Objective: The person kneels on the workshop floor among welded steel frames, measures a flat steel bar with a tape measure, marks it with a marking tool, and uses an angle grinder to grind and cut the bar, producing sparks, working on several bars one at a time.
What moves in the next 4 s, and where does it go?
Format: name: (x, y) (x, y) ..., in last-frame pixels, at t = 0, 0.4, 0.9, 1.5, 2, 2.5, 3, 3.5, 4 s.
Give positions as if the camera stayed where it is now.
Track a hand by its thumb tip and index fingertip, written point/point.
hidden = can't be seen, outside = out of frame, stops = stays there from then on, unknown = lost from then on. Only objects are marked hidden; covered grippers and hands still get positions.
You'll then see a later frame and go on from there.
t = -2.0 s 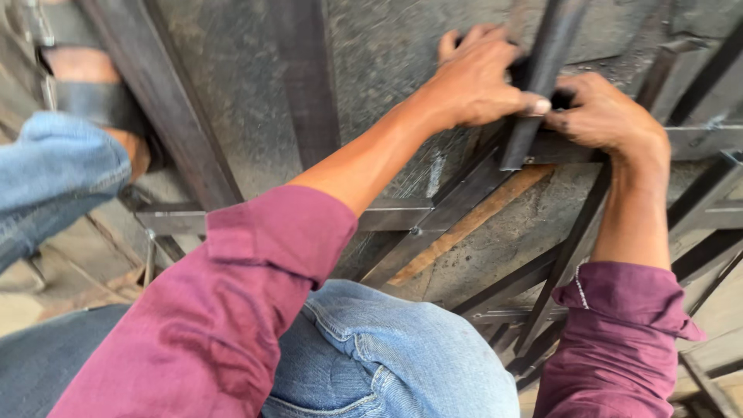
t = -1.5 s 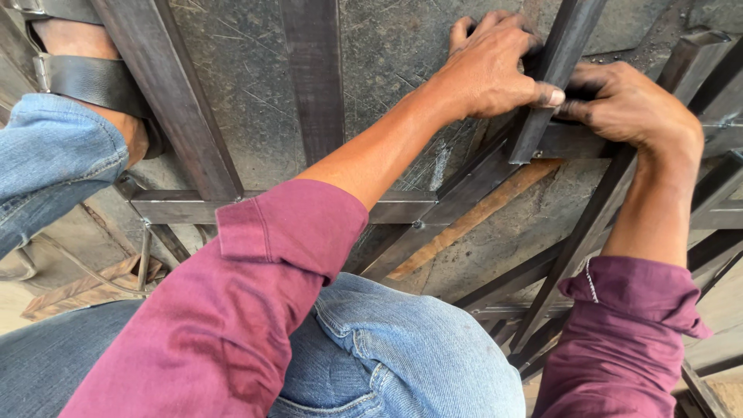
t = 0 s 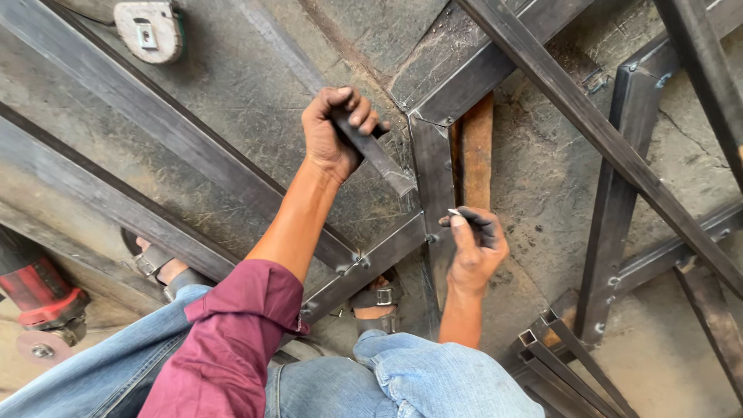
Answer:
long square steel bar: (319, 91) (342, 88) (345, 91) (355, 109) (354, 110) (361, 116) (358, 115) (354, 103) (336, 82)
small white marking chalk: (454, 212) (425, 186) (416, 179) (436, 191) (428, 184) (439, 190) (443, 188) (481, 190) hidden
left hand: (343, 89)/(345, 109) (374, 99)/(380, 113) (378, 102)/(387, 114) (375, 104)/(383, 117) (375, 105)/(384, 117) (375, 105)/(383, 118) (374, 105)/(383, 117) (377, 103)/(384, 115) (352, 87)/(356, 99)
right hand: (458, 218)/(464, 211) (429, 195)/(437, 187) (420, 186)/(427, 180) (442, 198)/(450, 193) (432, 190)/(438, 186) (444, 195)/(449, 191) (446, 191)/(449, 187) (484, 196)/(487, 192) (514, 214)/(517, 202)

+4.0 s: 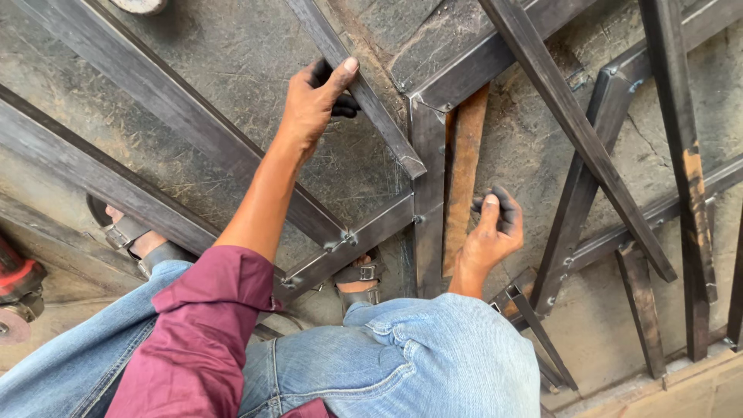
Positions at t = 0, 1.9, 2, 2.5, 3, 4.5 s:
long square steel bar: (334, 56) (372, 57) (351, 34) (279, 94) (203, 89) (235, 101)
red and black angle grinder: (14, 281) (14, 281) (14, 281) (14, 281) (14, 281) outside
left hand: (352, 63)/(351, 75) outside outside (211, 66)/(208, 50) (107, 31)/(101, 25) (31, 293)/outside
right hand: (492, 199)/(496, 188) (493, 218)/(516, 205) (491, 214)/(512, 201) (491, 184)/(510, 166) (467, 182)/(461, 171) (562, 17)/(563, 13)

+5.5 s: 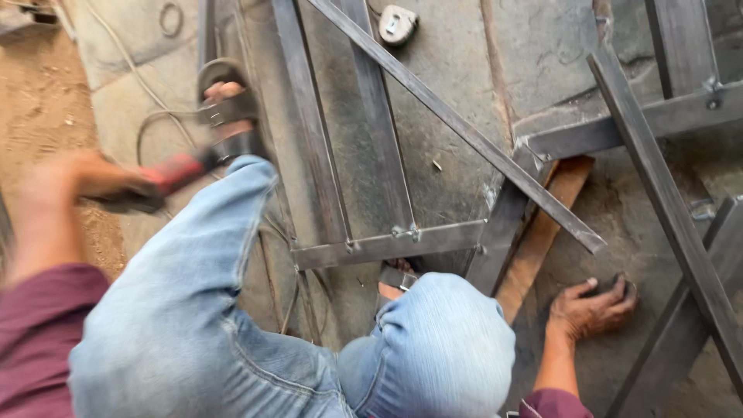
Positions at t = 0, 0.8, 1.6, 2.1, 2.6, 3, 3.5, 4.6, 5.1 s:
long square steel bar: (427, 98) (427, 98) (427, 98) (427, 98) (427, 98) (410, 101) (418, 145) stops
red and black angle grinder: (172, 175) (257, 163) (395, 261) outside outside outside (536, 400) (542, 386) (544, 382)
left hand: (160, 185)/(142, 194) (221, 201)/(207, 176) (342, 271)/(382, 223) (397, 410)/(484, 397) (449, 393)/(522, 384) (472, 186)/(469, 156) (465, 213)/(459, 182) (462, 212)/(459, 185) (468, 209)/(461, 187)
right hand: (594, 281)/(620, 277) (595, 284)/(629, 283) (365, 278)/(423, 231) outside outside outside (521, 372)/(567, 384) (524, 358)/(571, 370) (526, 355)/(573, 369)

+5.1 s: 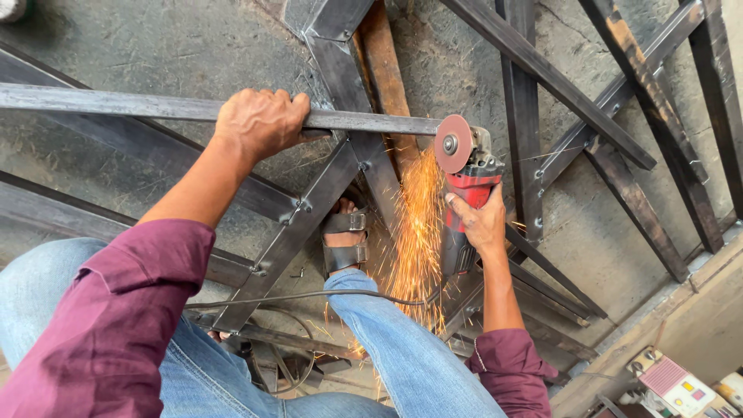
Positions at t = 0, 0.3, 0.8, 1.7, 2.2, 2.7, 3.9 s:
left hand: (314, 127)/(289, 111) (316, 129)/(289, 111) (321, 129)/(291, 110) (327, 135)/(291, 111) (333, 132)/(293, 112) stops

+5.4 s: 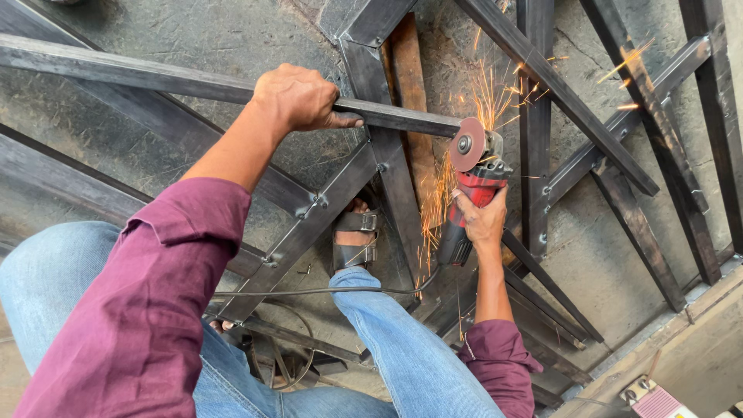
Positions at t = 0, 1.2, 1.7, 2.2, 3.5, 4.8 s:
long square steel bar: (226, 88) (227, 98) (228, 101) (222, 123) (238, 121) (227, 133)
red and black angle grinder: (472, 194) (493, 228) (486, 234) (480, 241) (475, 237) (465, 234)
left hand: (360, 130)/(316, 115) (350, 127)/(312, 115) (349, 129)/(303, 121) (332, 150)/(304, 132) (344, 124)/(293, 141) (344, 152)/(299, 141)
right hand: (457, 192)/(487, 176) (479, 224)/(500, 208) (472, 230)/(494, 215) (465, 238)/(490, 218) (460, 234)/(487, 213) (449, 233)/(475, 212)

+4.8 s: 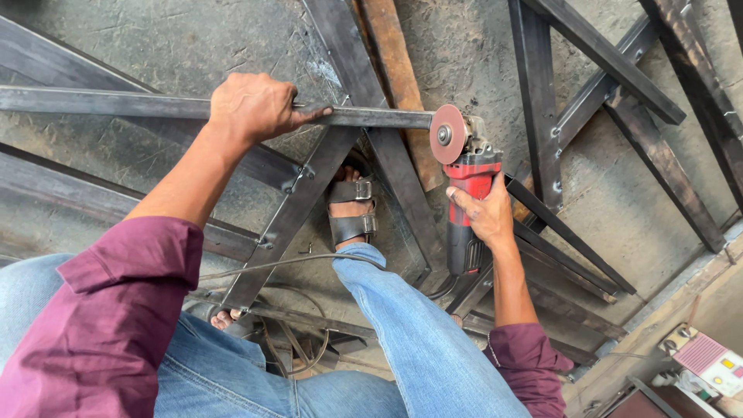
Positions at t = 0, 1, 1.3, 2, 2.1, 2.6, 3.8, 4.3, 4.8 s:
long square steel bar: (197, 108) (194, 107) (191, 106) (195, 105) (194, 107) (200, 124) (146, 93) (91, 40) outside
red and black angle grinder: (469, 189) (469, 184) (469, 180) (475, 190) (479, 195) (478, 220) (494, 212) (529, 210) (598, 226)
left hand: (326, 115)/(278, 111) (331, 114)/(280, 112) (333, 112)/(282, 113) (332, 116)/(284, 109) (327, 125)/(282, 110) (317, 138)/(275, 118) outside unknown
right hand: (451, 190)/(478, 165) (452, 183)/(476, 164) (452, 178)/(476, 159) (459, 188)/(479, 166) (466, 194)/(487, 171) (467, 215)/(485, 199) (482, 209)/(506, 190) (523, 205)/(541, 186) (613, 217)/(613, 196)

